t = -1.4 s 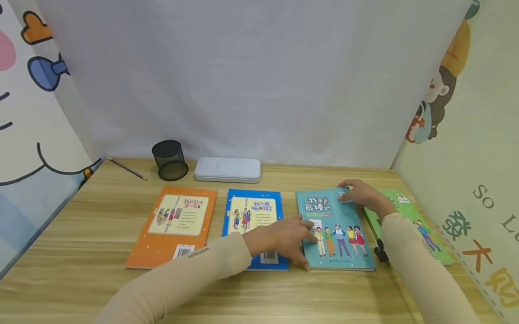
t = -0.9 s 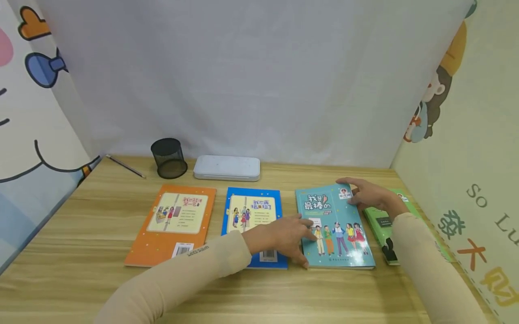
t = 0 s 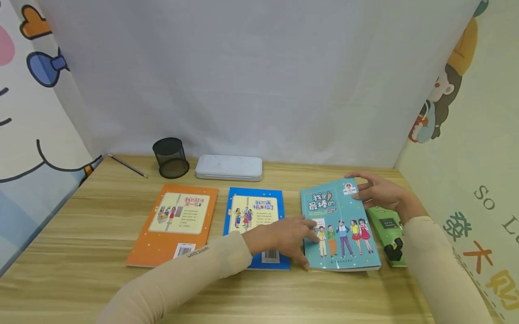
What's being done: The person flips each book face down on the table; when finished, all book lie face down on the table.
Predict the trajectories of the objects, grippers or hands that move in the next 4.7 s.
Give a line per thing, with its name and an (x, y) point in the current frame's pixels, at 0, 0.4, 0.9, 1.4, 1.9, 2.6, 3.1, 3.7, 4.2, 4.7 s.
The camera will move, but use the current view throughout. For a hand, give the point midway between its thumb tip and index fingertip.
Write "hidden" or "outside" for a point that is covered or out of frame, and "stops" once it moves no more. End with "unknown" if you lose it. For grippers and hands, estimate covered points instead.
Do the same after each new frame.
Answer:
teal book: (338, 225) (338, 216) (331, 197) (330, 187) (334, 179) stops
left hand: (309, 249) (313, 240) (330, 218) (349, 215) (338, 210) (321, 199) (317, 195) (315, 190) stops
right hand: (339, 186) (343, 174) (344, 157) (347, 147) (349, 146) (348, 148) (343, 142) (348, 148) (348, 155) (347, 159)

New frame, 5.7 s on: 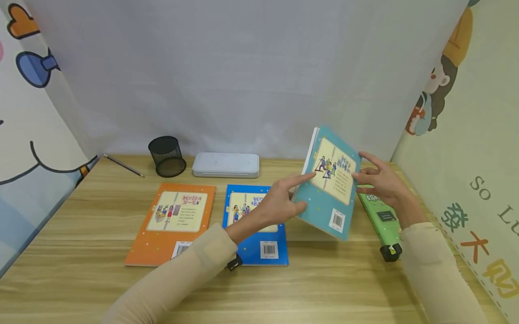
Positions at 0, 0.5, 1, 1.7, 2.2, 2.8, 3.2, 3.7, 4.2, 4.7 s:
teal book: (328, 183) (330, 190) (331, 200) (329, 217) (328, 221) stops
left hand: (304, 187) (308, 193) (308, 200) (306, 218) (306, 222) (304, 221) (313, 213) (338, 218) (353, 223) (374, 232)
right hand: (346, 162) (347, 163) (345, 169) (335, 183) (333, 189) (337, 189) (358, 187) (381, 186) stops

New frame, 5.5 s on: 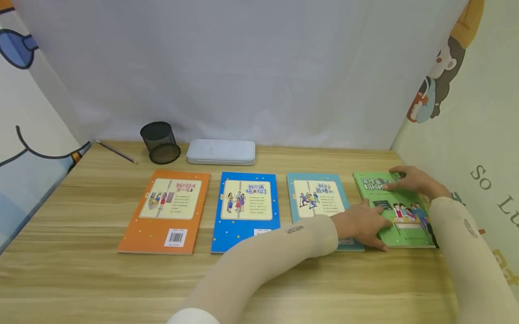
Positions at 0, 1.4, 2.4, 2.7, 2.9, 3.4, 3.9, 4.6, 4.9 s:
green book: (397, 210) (398, 209) (401, 206) (402, 207) (403, 205) (408, 194) (405, 178) (406, 172) (398, 170)
left hand: (380, 234) (378, 235) (376, 235) (376, 237) (375, 235) (376, 233) (382, 217) (406, 211) (408, 206)
right hand: (376, 178) (384, 176) (395, 169) (396, 168) (396, 166) (400, 156) (408, 136) (420, 133) (414, 134)

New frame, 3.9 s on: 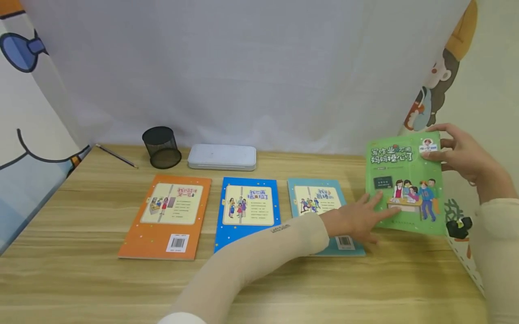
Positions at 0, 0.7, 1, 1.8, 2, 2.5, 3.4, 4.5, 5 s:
green book: (405, 184) (405, 178) (398, 176) (403, 167) (405, 166) (402, 167) (396, 172) (393, 174) (393, 180)
left hand: (381, 222) (405, 216) (408, 211) (389, 192) (385, 188) (377, 183) (375, 170) (370, 169) (364, 174)
right hand: (406, 142) (417, 140) (411, 141) (410, 142) (413, 142) (408, 140) (405, 148) unknown

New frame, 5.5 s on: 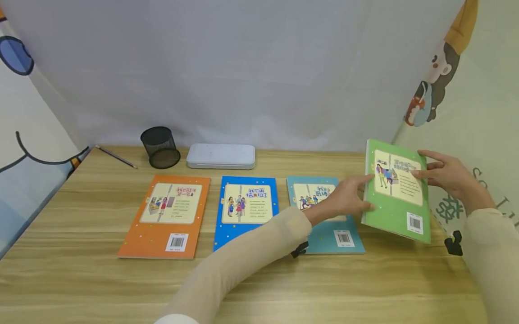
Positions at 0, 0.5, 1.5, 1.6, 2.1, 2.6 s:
green book: (396, 190) (396, 201) (393, 210) stops
left hand: (364, 190) (366, 203) (366, 211) stops
right hand: (403, 161) (394, 169) (389, 180) stops

